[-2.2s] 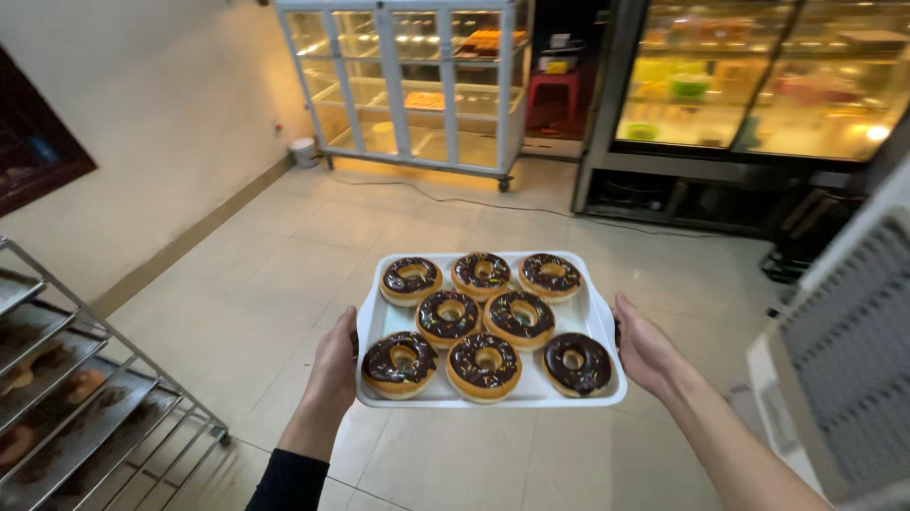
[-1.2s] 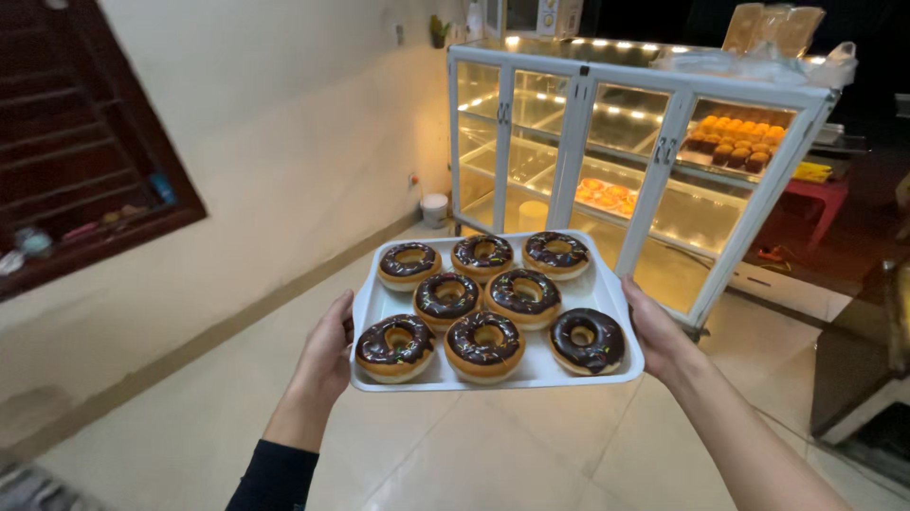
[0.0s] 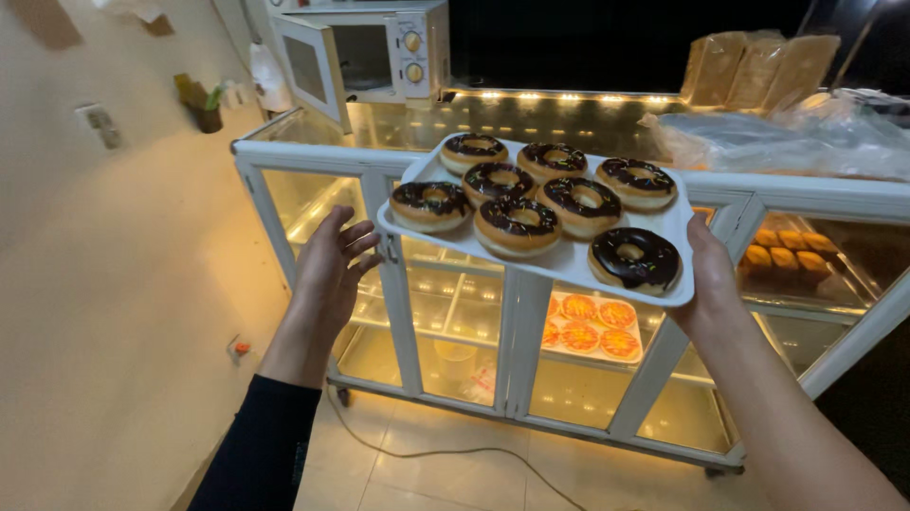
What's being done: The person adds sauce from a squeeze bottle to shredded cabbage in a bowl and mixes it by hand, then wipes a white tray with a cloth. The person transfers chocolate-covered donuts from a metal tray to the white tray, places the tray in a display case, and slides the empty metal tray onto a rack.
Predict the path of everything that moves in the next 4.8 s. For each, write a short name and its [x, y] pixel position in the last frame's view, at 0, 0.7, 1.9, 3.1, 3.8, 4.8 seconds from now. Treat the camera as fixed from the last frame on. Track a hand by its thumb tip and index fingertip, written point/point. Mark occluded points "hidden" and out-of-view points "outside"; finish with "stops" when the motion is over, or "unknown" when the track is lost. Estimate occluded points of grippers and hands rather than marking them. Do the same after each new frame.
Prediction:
white tray of chocolate donuts: [540, 216] [531, 135] [484, 119] stops
white-framed glass display case door: [341, 291] [341, 291] [341, 291] [304, 277] [141, 262] [141, 262]
white-framed glass display case door: [454, 315] [454, 315] [475, 292] [436, 302] [315, 217] [315, 217]
left hand: [343, 212]/[359, 209] [423, 148]/[429, 149] [377, 190]/[388, 145] [364, 213]/[340, 208] [430, 208]/[439, 192] [404, 227]/[424, 223]
right hand: [697, 215]/[655, 205] [640, 184]/[623, 174] [420, 275]/[419, 288] [495, 278]/[539, 282] [554, 201]/[563, 210] [606, 184]/[593, 173]

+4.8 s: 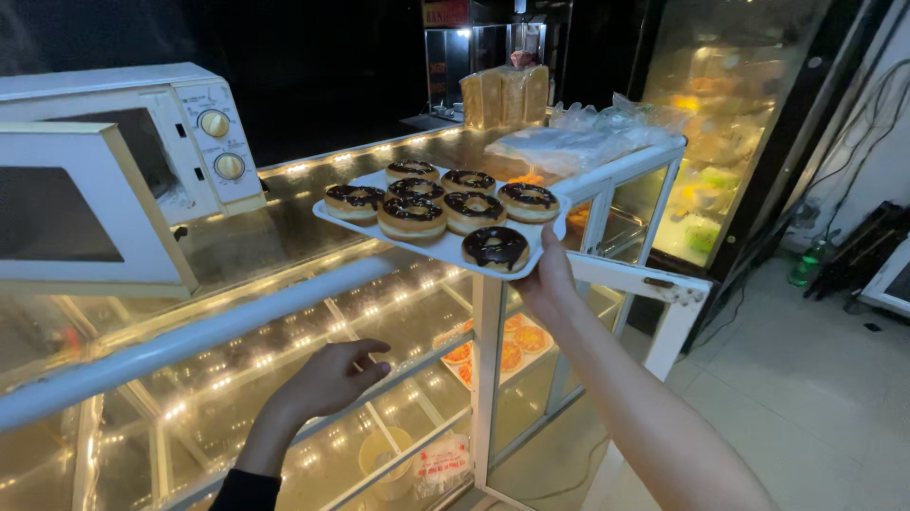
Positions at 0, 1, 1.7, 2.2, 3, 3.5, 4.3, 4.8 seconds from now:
white tray of chocolate donuts: [444, 216] [436, 455] outside [309, 508] [256, 475] [263, 478] [244, 501] [244, 501]
white-framed glass display case door: [569, 390] [569, 390] [569, 390] [569, 390] [569, 390] [569, 390] [569, 390] [547, 330]
left hand: [386, 364]/[386, 347] outside outside outside outside outside [496, 395]/[501, 381] [524, 279]/[509, 236]
right hand: [547, 225]/[517, 219] [544, 446]/[509, 441] [491, 501]/[463, 505] [429, 482]/[405, 497] [387, 452]/[375, 471] [397, 453]/[390, 472] [523, 350]/[515, 356] [613, 287]/[601, 291]

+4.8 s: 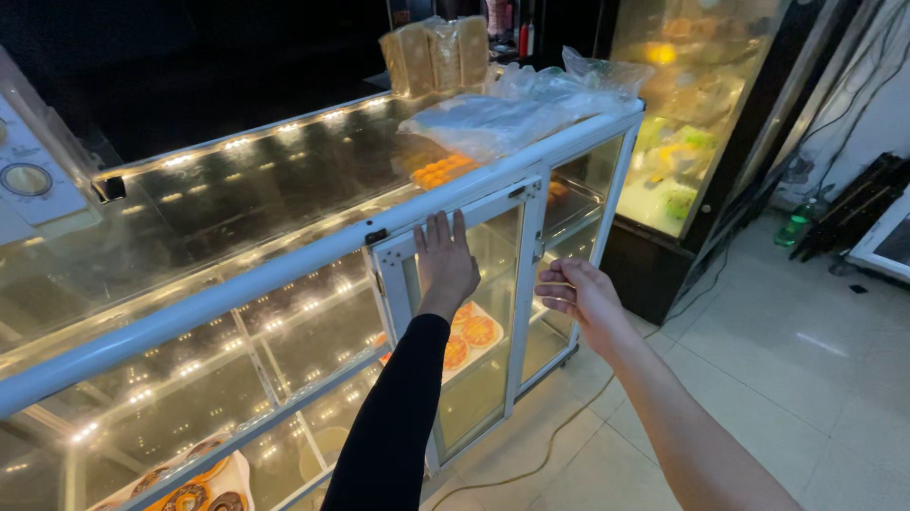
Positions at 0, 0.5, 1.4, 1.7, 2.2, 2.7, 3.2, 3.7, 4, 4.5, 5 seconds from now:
white-framed glass display case door: outside outside outside outside outside outside outside [35, 500] hidden hidden hidden
white-framed glass display case door: [466, 326] [483, 344] [427, 466] [343, 478] [272, 459] [261, 437] [275, 408] [311, 408] [311, 408] hidden hidden
left hand: [472, 258]/[453, 210] [476, 267]/[445, 223] [452, 363]/[438, 311] [280, 391]/[264, 356] [133, 410]/[116, 402] [151, 357]/[134, 319] [151, 355]/[138, 315] [273, 368]/[252, 335] outside outside outside
right hand: [567, 264]/[555, 269] [589, 284]/[582, 280] [488, 387]/[507, 339] [347, 434]/[355, 383] [219, 416]/[225, 362] [205, 400]/[195, 332] [197, 392]/[193, 322] [317, 398]/[322, 398] [693, 468]/[601, 415] outside unknown

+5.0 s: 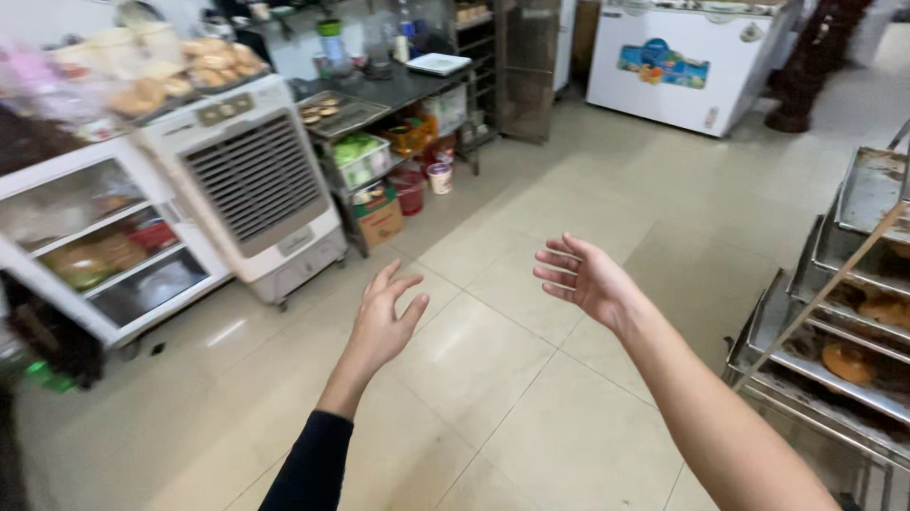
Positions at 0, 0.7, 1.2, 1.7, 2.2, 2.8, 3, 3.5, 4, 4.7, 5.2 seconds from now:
newspaper-lined metal tray with four donuts: [338, 114] [338, 114] [338, 114] [338, 114] [298, 144] [312, 124] [320, 125] [356, 65] [438, 3] outside outside
left hand: [426, 298]/[420, 277] [395, 139]/[386, 134] [376, 103]/[370, 104] [336, 131]/[332, 139] [300, 181]/[305, 190] [325, 150]/[326, 154] [333, 151]/[331, 156] [356, 94]/[352, 97] [419, 20]/[417, 23] outside outside
right hand: [570, 237]/[550, 247] [490, 89]/[481, 101] [454, 46]/[448, 56] [399, 43]/[396, 53] [358, 82]/[358, 92] [351, 105]/[356, 120] [355, 106]/[361, 122] [399, 55]/[401, 72] outside/[485, 7] outside outside

